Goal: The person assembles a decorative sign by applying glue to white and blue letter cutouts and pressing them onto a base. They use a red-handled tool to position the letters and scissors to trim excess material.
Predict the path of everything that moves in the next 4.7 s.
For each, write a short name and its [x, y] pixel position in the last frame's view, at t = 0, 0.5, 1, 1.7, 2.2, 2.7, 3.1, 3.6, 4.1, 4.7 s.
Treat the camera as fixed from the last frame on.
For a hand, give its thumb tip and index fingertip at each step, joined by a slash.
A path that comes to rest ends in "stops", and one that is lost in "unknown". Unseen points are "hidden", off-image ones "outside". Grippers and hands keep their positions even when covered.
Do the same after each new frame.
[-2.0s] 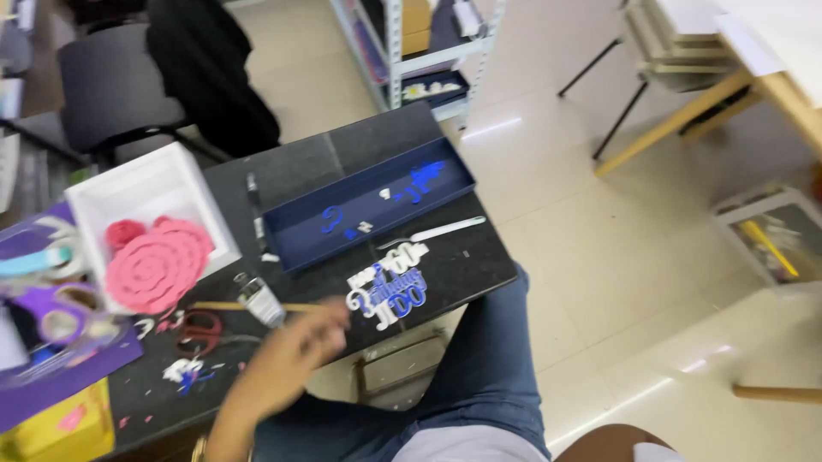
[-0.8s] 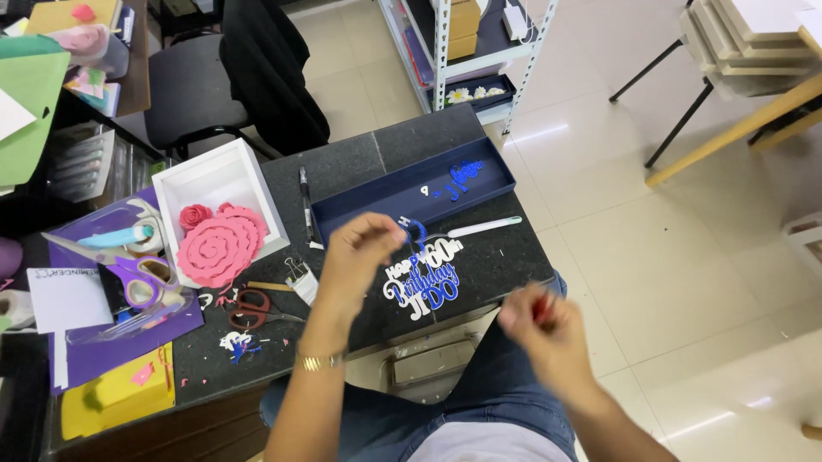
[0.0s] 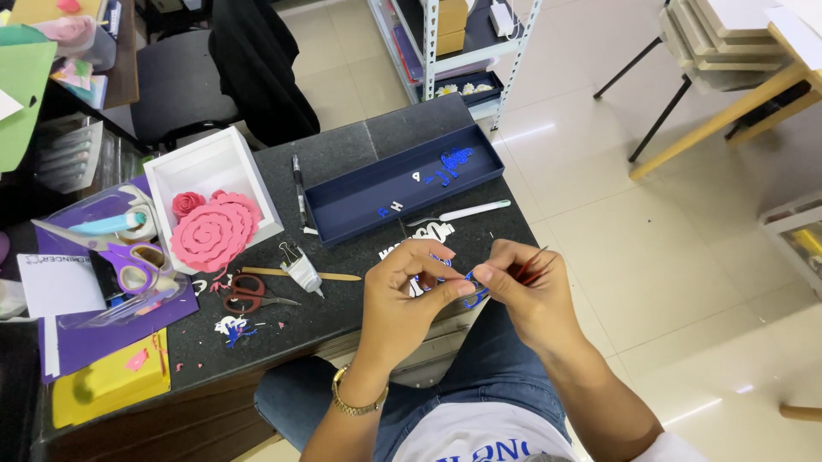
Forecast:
blue script letter B cutout with white back: [473, 287] [455, 269] [441, 270] [442, 269] [433, 269] [416, 263] [315, 303] [207, 368] [226, 373] [335, 357]
red-handled tweezers: [527, 269] [515, 274] [483, 286] [483, 286] [479, 287] [465, 282] [359, 318] [269, 414] [267, 448] [349, 413]
glue tube with binder clip: [303, 272] [303, 272] [303, 272] [303, 272] [303, 272] [303, 272] [303, 272] [295, 277] [357, 224] [461, 340]
left hand: [475, 285]/[456, 261] [445, 268]/[420, 241] [430, 268]/[404, 247] [434, 270]/[403, 245] [419, 262]/[427, 255] [409, 298]/[418, 255] [359, 321]/[385, 307] [246, 396]/[276, 398] [254, 417]/[287, 429] [344, 410]/[366, 418]
right hand: [474, 269]/[481, 285] [523, 272]/[499, 258] [493, 296]/[479, 285] [492, 293]/[479, 285] [485, 296]/[479, 280] [471, 289]/[469, 279] [370, 325]/[362, 318] [288, 287]/[310, 261] [339, 236]/[344, 219] [464, 319]/[444, 333]

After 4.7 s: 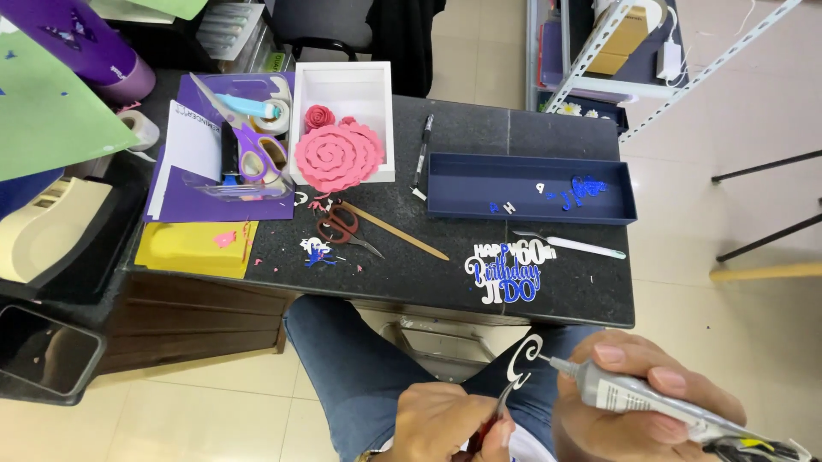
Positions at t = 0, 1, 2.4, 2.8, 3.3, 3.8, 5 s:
blue script letter B cutout with white back: [523, 361] [528, 362] [520, 368] [519, 370] [527, 374] [530, 376] [521, 367]
glue tube with binder clip: [642, 402] [640, 402] [627, 415] [630, 405] [650, 406] [644, 406] [604, 430]
left hand: [504, 413]/[503, 424] [508, 417]/[504, 425] [500, 416]/[499, 439] [501, 415]/[504, 435] [509, 426]/[506, 443] [511, 427]/[506, 444] [504, 423]/[497, 434]
right hand: [692, 394]/[633, 388] [674, 413]/[652, 373] [667, 431]/[653, 390] [664, 411]/[658, 391] [618, 383]/[670, 391] [682, 413]/[665, 373] [630, 448]/[625, 405]

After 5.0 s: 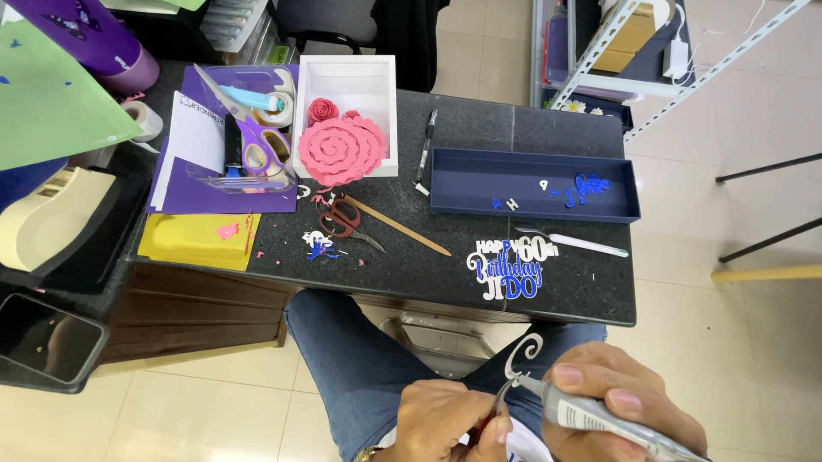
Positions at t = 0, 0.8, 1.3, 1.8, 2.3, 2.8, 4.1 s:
blue script letter B cutout with white back: [521, 358] [522, 360] [518, 361] [501, 351] [501, 352] [496, 356] [375, 316]
red-handled tweezers: [495, 411] [496, 413] [490, 407] [484, 402] [483, 403] [478, 407] [384, 404]
glue tube with binder clip: [604, 421] [603, 425] [649, 399] [600, 428] [594, 426] [599, 428] [393, 225]
left hand: [504, 413]/[496, 424] [507, 416]/[498, 429] [498, 418]/[501, 435] [490, 413]/[496, 448] [489, 414]/[495, 448] [486, 416]/[492, 452] [376, 368]/[400, 394]
right hand: [630, 438]/[626, 396] [632, 445]/[626, 401] [646, 377]/[604, 351] [616, 434]/[615, 405] [612, 447]/[608, 401] [620, 449]/[615, 404] [413, 226]/[411, 214]

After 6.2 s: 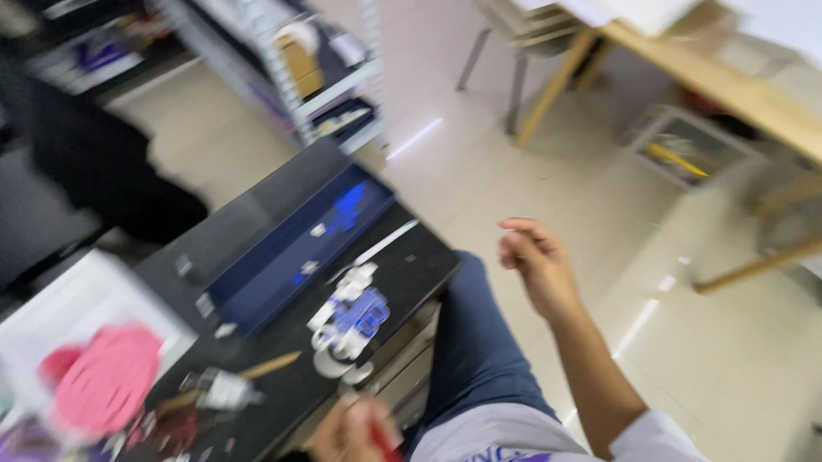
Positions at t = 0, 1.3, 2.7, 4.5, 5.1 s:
blue script letter B cutout with white back: [340, 363] outside outside outside outside
red-handled tweezers: [376, 432] outside outside outside outside
small scissors with dark red handles: [177, 430] [160, 455] [362, 401] [413, 429] [397, 407]
left hand: [366, 403]/[389, 413] outside outside outside outside
right hand: [508, 238]/[503, 226] outside/[159, 448] [400, 418]/[376, 379] [433, 433]/[452, 444] outside/[414, 401]

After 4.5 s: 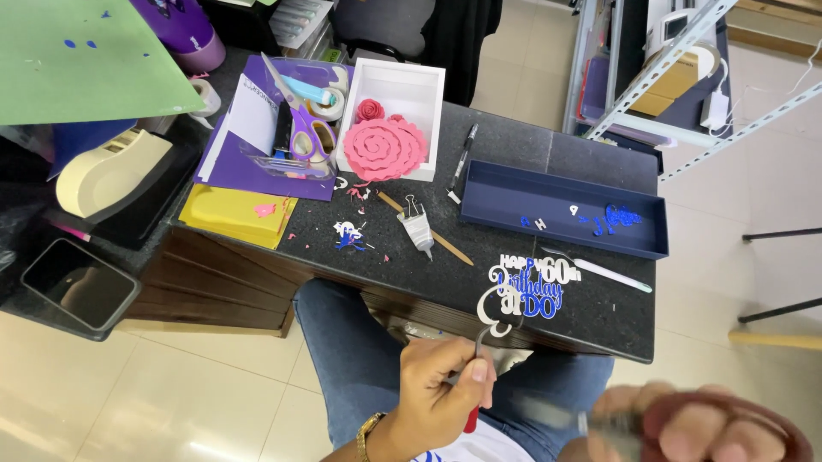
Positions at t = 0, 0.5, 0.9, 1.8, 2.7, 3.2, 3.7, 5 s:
blue script letter B cutout with white back: [496, 311] [508, 327] [509, 332] [510, 339] [509, 341] [226, 274] [297, 285] [504, 269]
red-handled tweezers: [475, 384] [485, 367] [486, 369] [486, 375] [485, 377] [270, 341] [344, 333] [534, 318]
small scissors with dark red handles: [649, 427] [614, 394] [619, 396] [627, 387] [636, 389] [521, 290] [365, 206] [368, 204]
left hand: [482, 358]/[487, 391] [489, 372]/[490, 396] [490, 375]/[492, 392] [492, 388]/[490, 397] [489, 387]/[490, 396] [245, 315]/[279, 325] [318, 319]/[342, 325] [492, 277]/[498, 264]
right hand: outside [569, 420]/[675, 416] [602, 451]/[695, 425] [727, 447]/[690, 400] [757, 432]/[701, 395] [506, 290]/[529, 259] [367, 228]/[356, 217] [535, 325]/[534, 318]

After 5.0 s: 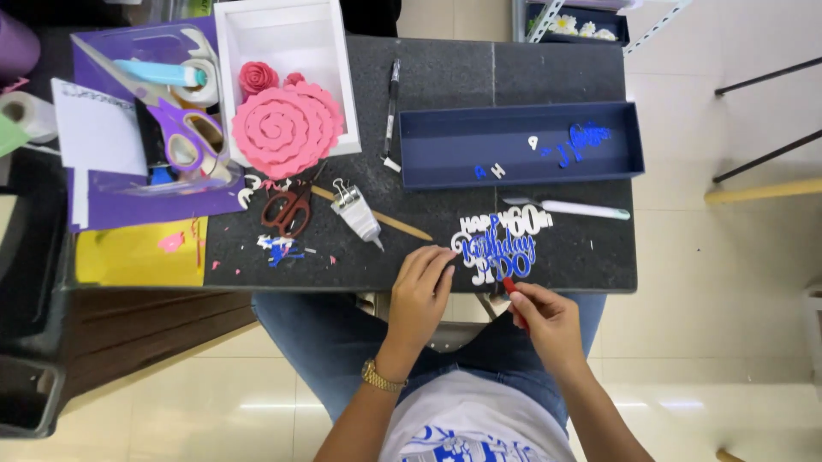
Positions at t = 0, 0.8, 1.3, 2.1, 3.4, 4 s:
blue script letter B cutout with white back: [465, 249] [461, 237] stops
red-handled tweezers: [510, 287] [499, 281] stops
left hand: [452, 266]/[456, 251] [454, 240]/[445, 231] [453, 240]/[451, 233] [451, 240]/[453, 233] [473, 247]/[464, 224] [472, 244]/[464, 223]
right hand: [513, 296]/[510, 287] [506, 289]/[501, 285] stops

